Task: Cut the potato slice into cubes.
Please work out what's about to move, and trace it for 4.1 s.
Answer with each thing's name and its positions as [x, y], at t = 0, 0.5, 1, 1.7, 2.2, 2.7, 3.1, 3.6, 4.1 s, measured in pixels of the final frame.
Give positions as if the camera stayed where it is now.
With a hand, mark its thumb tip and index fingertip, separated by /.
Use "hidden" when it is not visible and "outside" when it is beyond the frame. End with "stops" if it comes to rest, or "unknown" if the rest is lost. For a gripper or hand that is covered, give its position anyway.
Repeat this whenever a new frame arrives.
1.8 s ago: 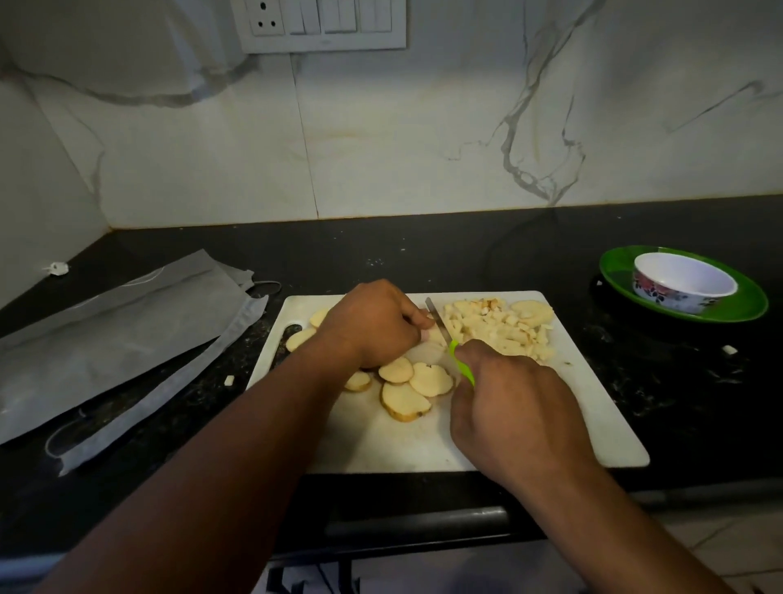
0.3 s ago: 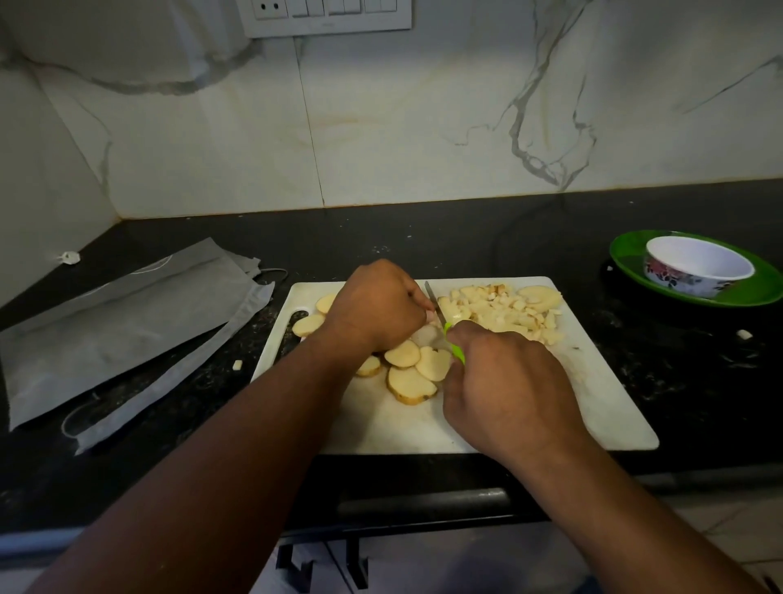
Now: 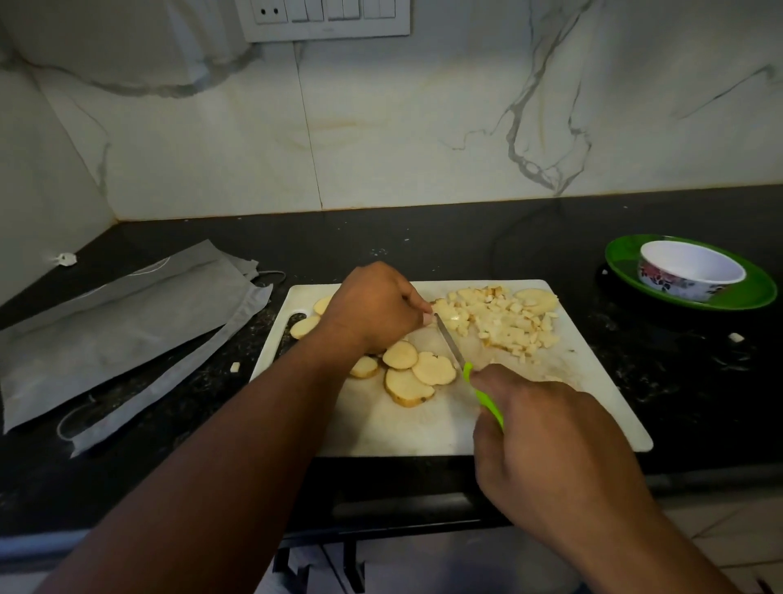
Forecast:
knife with green handle: [467, 371] [446, 330] [444, 336] [439, 346] [457, 349] [472, 358] [498, 340] [505, 334] [526, 370]
bunch of diced potato cubes: [502, 318] [502, 318] [502, 318] [502, 318] [502, 318] [502, 318] [502, 318] [502, 318] [523, 314]
left hand: [427, 311]/[430, 306] [418, 310]/[424, 312] [422, 312]/[426, 310] [414, 289]/[418, 284] [414, 283]/[422, 282] [423, 290]/[429, 289] [469, 330]/[485, 304] [470, 314]/[471, 299] [462, 314]/[474, 285]
right hand: [470, 408]/[456, 369] [441, 352]/[436, 321] [446, 360]/[435, 327] [435, 366]/[429, 329] [460, 387]/[451, 352] [484, 397]/[472, 362] [505, 371]/[499, 341] [516, 362]/[507, 331] [556, 410]/[534, 385]

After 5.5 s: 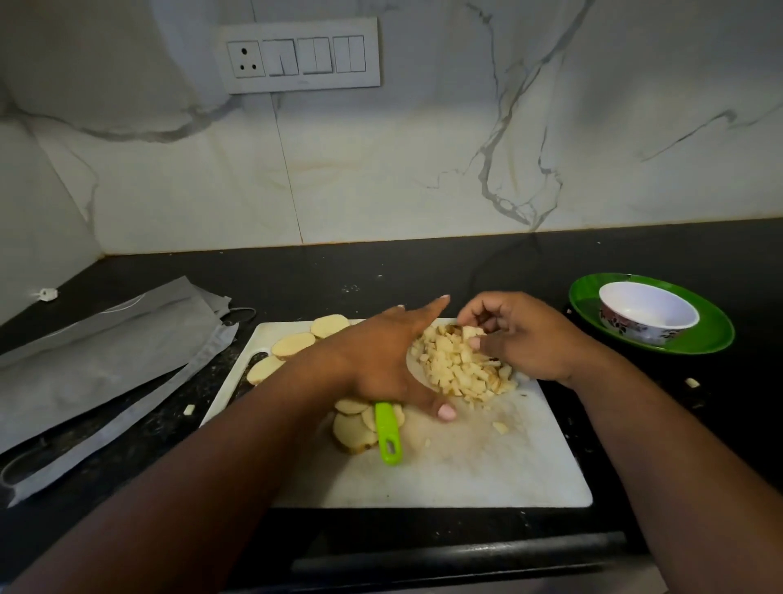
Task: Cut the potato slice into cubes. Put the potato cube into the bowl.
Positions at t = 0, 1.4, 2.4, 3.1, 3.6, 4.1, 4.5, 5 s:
bunch of diced potato cubes: [462, 364] [428, 352] [433, 356] [453, 324] [548, 285] [686, 239] [658, 256] [595, 317]
green plate: [651, 315] [651, 315] [651, 315] [651, 315] [651, 315] [651, 315] [642, 316] [593, 335]
white floral bowl: [647, 312] [647, 312] [647, 312] [647, 312] [647, 312] [647, 312] [639, 317] [599, 334]
left hand: [454, 413]/[451, 299] [438, 270]/[453, 303] [479, 320]/[464, 304] [459, 291]/[459, 273] [568, 220]/[542, 217] [582, 330]/[594, 313] [573, 353]/[588, 319] [522, 363]/[554, 332]
right hand: [469, 344]/[457, 329] [405, 352]/[410, 341] [408, 345]/[408, 339] [430, 296]/[436, 321] [527, 238]/[516, 244] [657, 218]/[649, 241] [632, 242]/[627, 264] [572, 278]/[569, 294]

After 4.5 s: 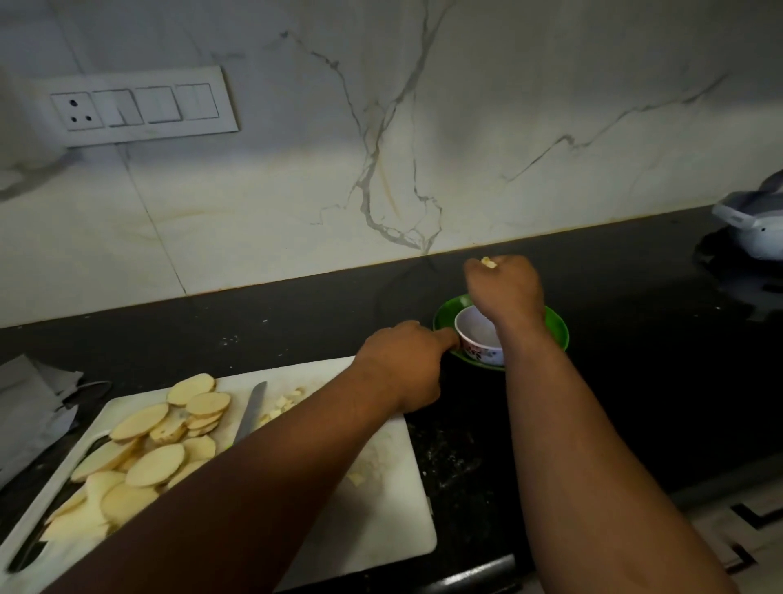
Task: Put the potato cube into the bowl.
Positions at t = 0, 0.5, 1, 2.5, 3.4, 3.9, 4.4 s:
bunch of diced potato cubes: [497, 277] [448, 343] [436, 361] stops
green plate: [502, 332] [450, 360] [441, 361] stops
white floral bowl: [491, 336] [449, 361] [441, 361] stops
left hand: [438, 380]/[453, 342] [384, 401]/[416, 363] [370, 338]/[379, 315] [234, 422]/[272, 345] [298, 361]/[319, 325] [305, 355]/[313, 323] [297, 328]/[309, 332]
right hand: [476, 265]/[475, 286] [424, 307]/[425, 322] [431, 315]/[419, 320] [256, 420]/[253, 411] [342, 496]/[296, 419] [320, 411]/[286, 385] [266, 457]/[279, 406]

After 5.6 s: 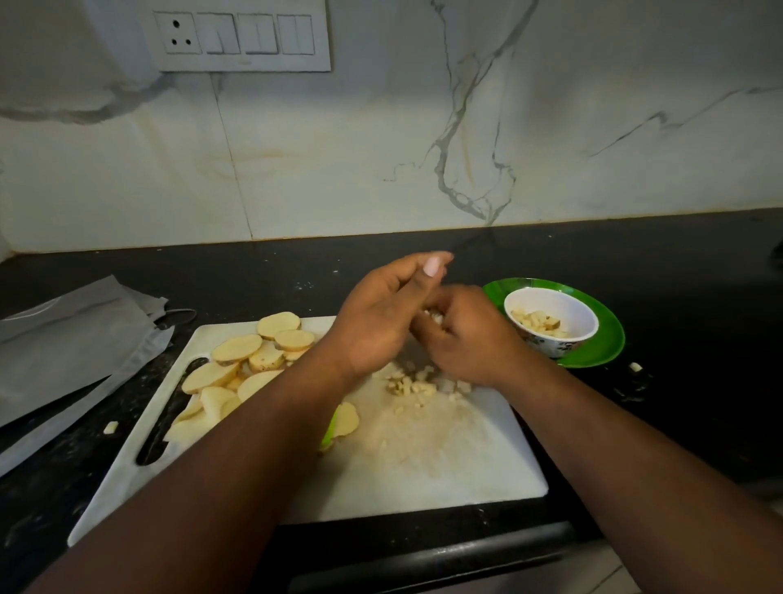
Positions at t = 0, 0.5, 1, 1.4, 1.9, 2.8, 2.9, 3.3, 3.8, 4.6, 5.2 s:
left hand: [443, 252]/[450, 263] [458, 259]/[487, 265] [435, 256]/[484, 284] [418, 239]/[475, 272] [385, 232]/[447, 268] [373, 240]/[410, 283] [370, 238]/[410, 281] [371, 239]/[413, 280] [381, 243]/[417, 281] [414, 263]/[451, 309] [417, 266]/[451, 312]
right hand: [410, 307]/[412, 329] [533, 248]/[545, 279] [520, 293]/[512, 297] [524, 271]/[525, 284] [529, 247]/[516, 251] [382, 372]/[367, 376] [381, 365]/[369, 371] [387, 392]/[379, 387] [425, 355]/[405, 361] [392, 413]/[402, 370] [384, 402]/[382, 396]

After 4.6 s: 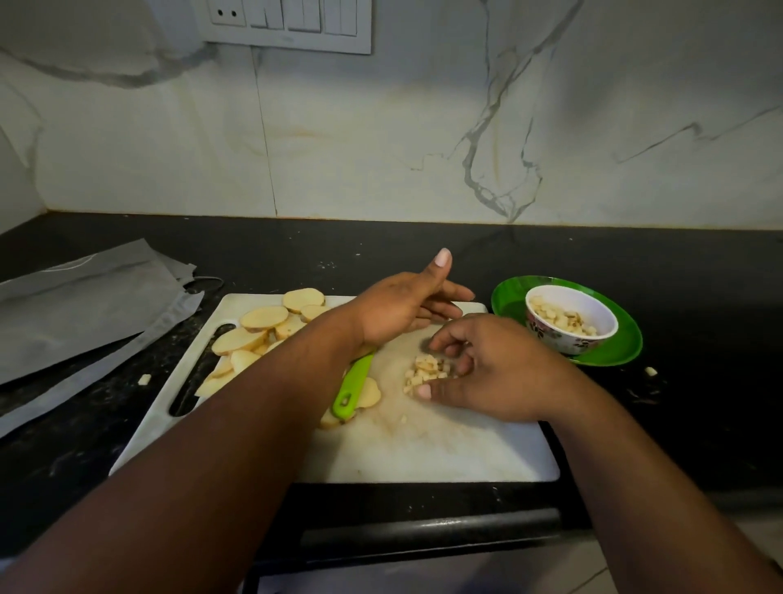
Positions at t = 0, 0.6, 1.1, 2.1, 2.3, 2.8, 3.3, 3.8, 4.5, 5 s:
left hand: [448, 248]/[477, 298] [452, 251]/[476, 301] [453, 257]/[476, 303] [441, 245]/[468, 281] [458, 256]/[473, 291] [460, 260]/[475, 292] [457, 252]/[473, 299] [450, 252]/[471, 297] [450, 254]/[474, 301] [455, 253]/[475, 304]
right hand: [415, 391]/[425, 352] [406, 380]/[404, 375] [384, 361]/[401, 374] [465, 256]/[494, 299] [523, 227]/[555, 272] [561, 216]/[566, 257] [478, 361]/[471, 364] [508, 331]/[473, 329] [420, 407]/[415, 394] [442, 384]/[422, 381]

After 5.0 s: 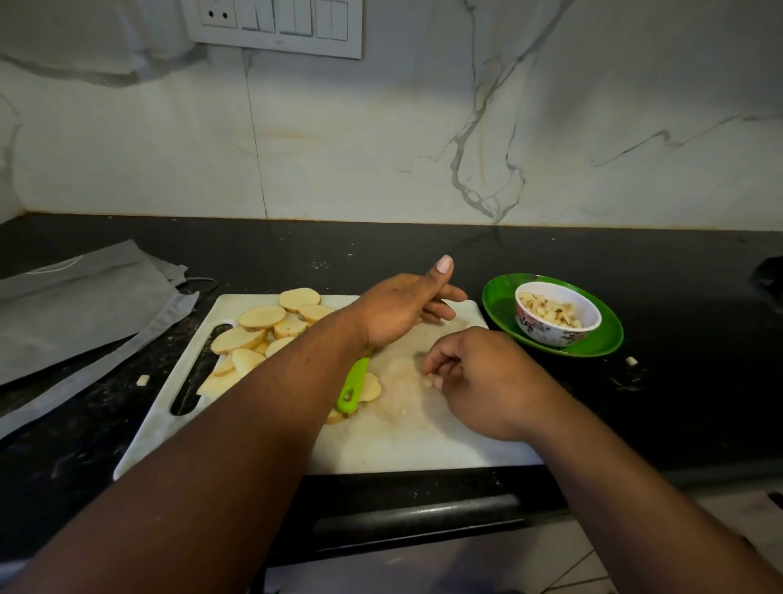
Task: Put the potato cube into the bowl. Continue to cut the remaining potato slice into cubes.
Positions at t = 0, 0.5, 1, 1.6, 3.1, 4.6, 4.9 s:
knife with green handle: [358, 369] [358, 369] [358, 369] [358, 369] [405, 306] [459, 325] [459, 339]
small stack of potato slices: hidden hidden hidden [318, 317] [324, 271] [413, 325] [414, 326]
left hand: [451, 251]/[469, 300] [452, 255]/[470, 301] [421, 215]/[451, 256] [304, 273]/[294, 261] [350, 291]/[356, 256] [416, 330]/[413, 312] [416, 333]/[410, 319]
right hand: [439, 376]/[421, 374] [412, 374]/[419, 372] [530, 275]/[528, 278] [403, 328]/[379, 337] [409, 330]/[385, 304] [466, 342]/[445, 307] [464, 362]/[443, 307]

